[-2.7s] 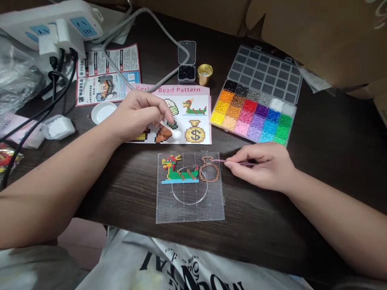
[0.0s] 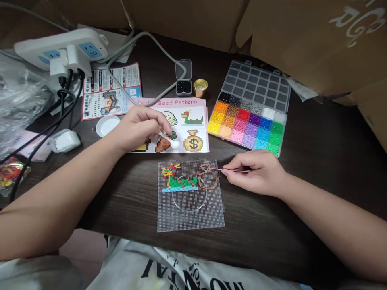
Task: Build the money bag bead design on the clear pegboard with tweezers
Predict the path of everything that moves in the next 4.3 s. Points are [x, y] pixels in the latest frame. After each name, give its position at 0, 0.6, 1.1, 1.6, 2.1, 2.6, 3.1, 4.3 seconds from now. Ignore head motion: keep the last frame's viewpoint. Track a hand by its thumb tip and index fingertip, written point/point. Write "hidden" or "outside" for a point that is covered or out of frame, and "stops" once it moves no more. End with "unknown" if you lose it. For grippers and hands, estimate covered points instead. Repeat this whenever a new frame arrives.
small white plastic spoon: [169, 140] [170, 140] [170, 140] [169, 139] [179, 118] [176, 112] [212, 98] [235, 99]
pink metal tweezers: [229, 169] [228, 169] [229, 169] [237, 157] [252, 146] [253, 145] [253, 154] [283, 105]
left hand: [158, 132]/[167, 134] [158, 132]/[166, 133] [159, 132]/[168, 132] [160, 132]/[167, 134] [167, 118]/[171, 122] [164, 113]/[168, 112] [198, 93]/[206, 98] [230, 100]/[222, 105]
right hand: [224, 172]/[226, 175] [223, 172]/[226, 175] [225, 173]/[228, 176] [232, 161]/[233, 161] [248, 150]/[248, 152] [249, 151]/[251, 148] [250, 158]/[254, 152] [278, 110]/[280, 116]

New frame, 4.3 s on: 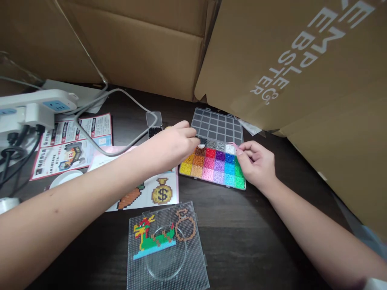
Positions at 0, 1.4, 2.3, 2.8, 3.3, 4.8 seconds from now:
small white plastic spoon: [200, 146] [200, 147] [200, 150] [195, 147] [171, 165] [156, 193]
pink metal tweezers: [238, 147] [237, 148] [216, 157] [219, 154] [223, 167] [200, 197]
few brown beads: hidden hidden hidden [199, 148] [178, 170] [166, 196]
left hand: [196, 148]/[191, 151] [197, 149]/[198, 154] [196, 150]/[201, 153] [193, 148]/[201, 149] [160, 165]/[166, 162] [151, 191]/[156, 183]
right hand: [235, 151]/[239, 154] [234, 151]/[237, 155] [214, 159]/[210, 163] [216, 155]/[211, 155] [221, 172]/[221, 165] [197, 200]/[196, 199]

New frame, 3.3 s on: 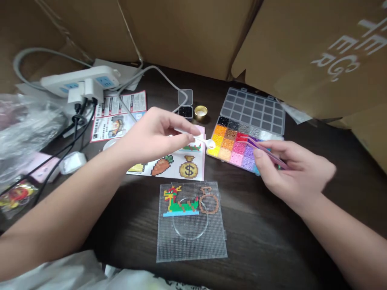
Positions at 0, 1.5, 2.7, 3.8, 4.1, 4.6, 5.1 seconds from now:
small white plastic spoon: [203, 140] [184, 165] [179, 166] [191, 175] stops
pink metal tweezers: [261, 148] [227, 176] [223, 181] [221, 184] [222, 185] [230, 194] [231, 195]
few brown beads: [210, 145] [193, 169] [186, 171] [199, 180] stops
left hand: [193, 138]/[198, 137] [180, 163]/[185, 156] [173, 162]/[185, 158] [187, 170]/[196, 167] stops
right hand: [257, 154]/[259, 146] [223, 179]/[223, 178] [218, 182]/[218, 182] [216, 189]/[216, 188] [217, 188]/[218, 189] [226, 196]/[228, 199] [226, 197]/[228, 199]

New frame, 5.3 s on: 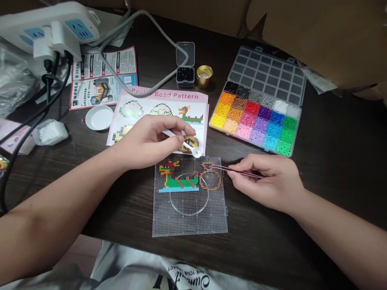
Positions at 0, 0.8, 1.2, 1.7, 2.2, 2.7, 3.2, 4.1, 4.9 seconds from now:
pink metal tweezers: [236, 171] [234, 172] [236, 173] [235, 171] [236, 171] [238, 168] [228, 160] [225, 160] [237, 170]
right hand: [230, 173]/[232, 175] [228, 174]/[230, 176] [231, 174]/[234, 179] [230, 174]/[231, 177] [231, 174]/[231, 176] [232, 169]/[232, 171] [223, 162]/[222, 162] [219, 162]/[218, 162] [230, 170]/[233, 173]

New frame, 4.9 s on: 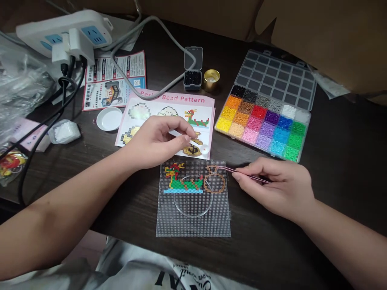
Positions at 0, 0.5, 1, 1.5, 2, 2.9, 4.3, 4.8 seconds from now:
small white plastic spoon: [196, 145] [194, 146] [195, 146] [178, 121] [178, 118] [180, 122] [179, 126] [179, 126]
few brown beads: [205, 150] [203, 151] [204, 152] [187, 122] [186, 120] [187, 125] [186, 129] [186, 129]
left hand: [193, 139]/[195, 140] [192, 141]/[195, 141] [191, 141]/[195, 141] [169, 114]/[168, 110] [168, 112]/[167, 109] [169, 116]/[169, 111] [171, 119]/[171, 113] [171, 119]/[171, 113]

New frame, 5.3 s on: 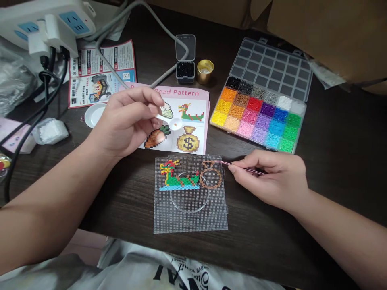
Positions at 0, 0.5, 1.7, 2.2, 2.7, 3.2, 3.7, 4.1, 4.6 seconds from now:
small white plastic spoon: [169, 121] [168, 137] stops
few brown beads: [176, 125] [175, 143] stops
left hand: [161, 113]/[161, 106] [162, 123]/[166, 119] stops
right hand: [232, 169]/[236, 173] [233, 170]/[237, 175] [230, 173]/[233, 178] [231, 173]/[233, 179] [232, 173]/[235, 180] [232, 173]/[235, 178] [228, 173]/[229, 177] [227, 172]/[229, 178] [230, 174]/[234, 179]

